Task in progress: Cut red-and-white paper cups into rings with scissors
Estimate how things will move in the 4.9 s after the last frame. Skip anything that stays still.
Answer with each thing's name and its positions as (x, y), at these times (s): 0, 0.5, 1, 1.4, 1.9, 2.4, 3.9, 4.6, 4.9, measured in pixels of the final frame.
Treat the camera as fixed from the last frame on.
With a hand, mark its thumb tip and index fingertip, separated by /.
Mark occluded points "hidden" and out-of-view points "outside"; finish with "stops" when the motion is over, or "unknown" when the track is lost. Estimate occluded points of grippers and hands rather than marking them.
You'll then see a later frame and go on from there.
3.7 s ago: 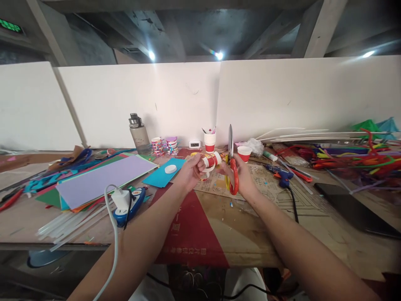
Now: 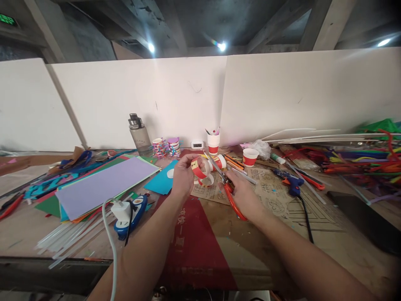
red-and-white paper cup ring: (200, 168) (199, 168) (199, 168) (198, 166) (198, 166) (197, 166) (196, 168) (191, 163) (195, 168)
left hand: (206, 159)/(198, 159) (205, 159)/(197, 160) (205, 160)/(197, 162) (205, 160)/(198, 160) (210, 165)/(197, 168) (207, 161)/(200, 166) (206, 162)/(199, 166) (202, 158)/(195, 162) (206, 162)/(200, 165)

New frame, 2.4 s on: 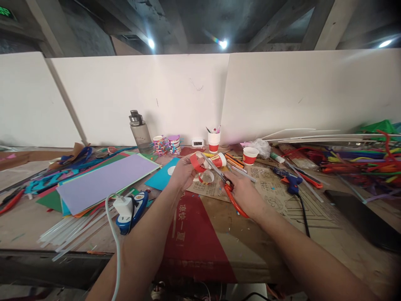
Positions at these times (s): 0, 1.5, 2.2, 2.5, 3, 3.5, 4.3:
right hand: (226, 186)/(222, 186) (224, 185)/(221, 182) (224, 185)/(221, 181) (226, 185)/(220, 177) stops

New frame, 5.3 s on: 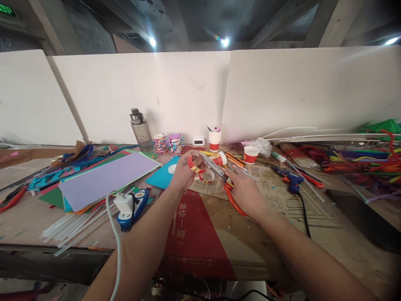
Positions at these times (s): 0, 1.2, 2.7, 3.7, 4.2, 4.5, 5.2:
red and yellow scissors: (226, 178) (226, 178) (228, 179) (240, 172) (233, 175) (233, 178) (234, 174)
red-and-white paper cup ring: (196, 164) (195, 163) (196, 161) (222, 167) (210, 170) (217, 176) (219, 177)
left hand: (206, 157)/(199, 161) (205, 155)/(197, 159) (208, 157)/(202, 164) (220, 164)/(217, 167) (219, 164)/(213, 169) (224, 168)/(217, 168) (224, 170)/(217, 169)
right hand: (226, 183)/(221, 174) (225, 183)/(222, 176) (225, 179)/(224, 182) (225, 173)/(233, 173) (219, 174)/(227, 177) (217, 178)/(226, 178) (218, 177)/(226, 173)

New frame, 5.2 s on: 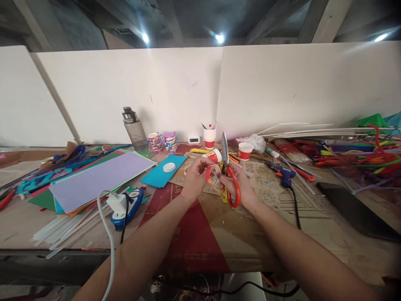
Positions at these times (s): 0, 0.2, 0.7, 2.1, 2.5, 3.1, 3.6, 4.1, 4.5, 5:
red and yellow scissors: (227, 171) (227, 171) (222, 173) (219, 177) stops
red-and-white paper cup ring: (212, 174) (213, 177) (195, 161) (198, 161) (196, 158) (196, 159) (195, 159) (196, 156) stops
left hand: (218, 167)/(210, 166) (224, 172)/(216, 172) (202, 154)/(196, 157) (203, 154)/(196, 155) (201, 155)/(194, 156) (207, 159)/(199, 161) (206, 158)/(196, 162) (202, 157)/(196, 155) (205, 160)/(199, 161) (202, 157)/(198, 158)
right hand: (211, 174)/(220, 170) (211, 176)/(218, 170) (212, 175)/(214, 174) (209, 181)/(217, 186) stops

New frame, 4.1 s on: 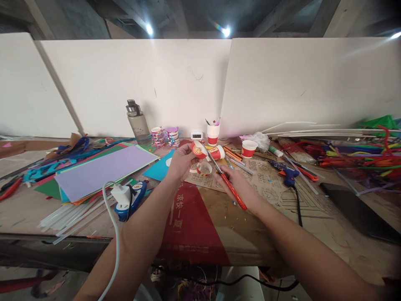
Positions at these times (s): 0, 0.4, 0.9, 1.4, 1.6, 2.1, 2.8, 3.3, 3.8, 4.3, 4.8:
red-and-white paper cup ring: (199, 150) (200, 151) (198, 149) (199, 152) (198, 153) (195, 151) (194, 152) stops
right hand: (213, 176)/(220, 180) (214, 176)/(218, 180) (215, 177)/(218, 181) (214, 177)/(216, 180) (214, 177)/(219, 182) (215, 177)/(218, 182) (216, 179)/(217, 181) (216, 179)/(214, 177) (218, 179)/(215, 178) (217, 178)/(215, 173) (218, 177)/(216, 177)

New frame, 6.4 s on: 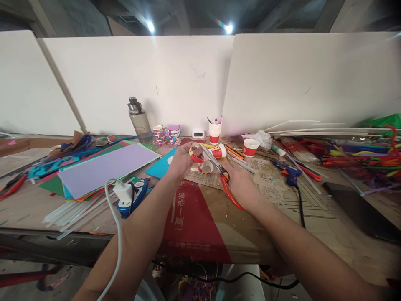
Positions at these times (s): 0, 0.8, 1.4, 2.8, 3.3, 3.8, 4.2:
red and yellow scissors: (223, 174) (223, 175) (236, 176) (247, 177) stops
red-and-white paper cup ring: (197, 153) (195, 153) (198, 154) (190, 152) (196, 153) (204, 158) (209, 162)
left hand: (207, 149)/(201, 153) (207, 150)/(197, 154) (199, 150)/(193, 152) (187, 141)/(185, 147) (197, 145)/(193, 150) (198, 141)/(203, 152) (209, 153)/(206, 159)
right hand: (221, 175)/(218, 169) (220, 176)/(220, 177) (235, 171)/(235, 171) (211, 161)/(212, 167) (212, 204)/(201, 195) (201, 166)/(202, 154) (203, 167)/(207, 157)

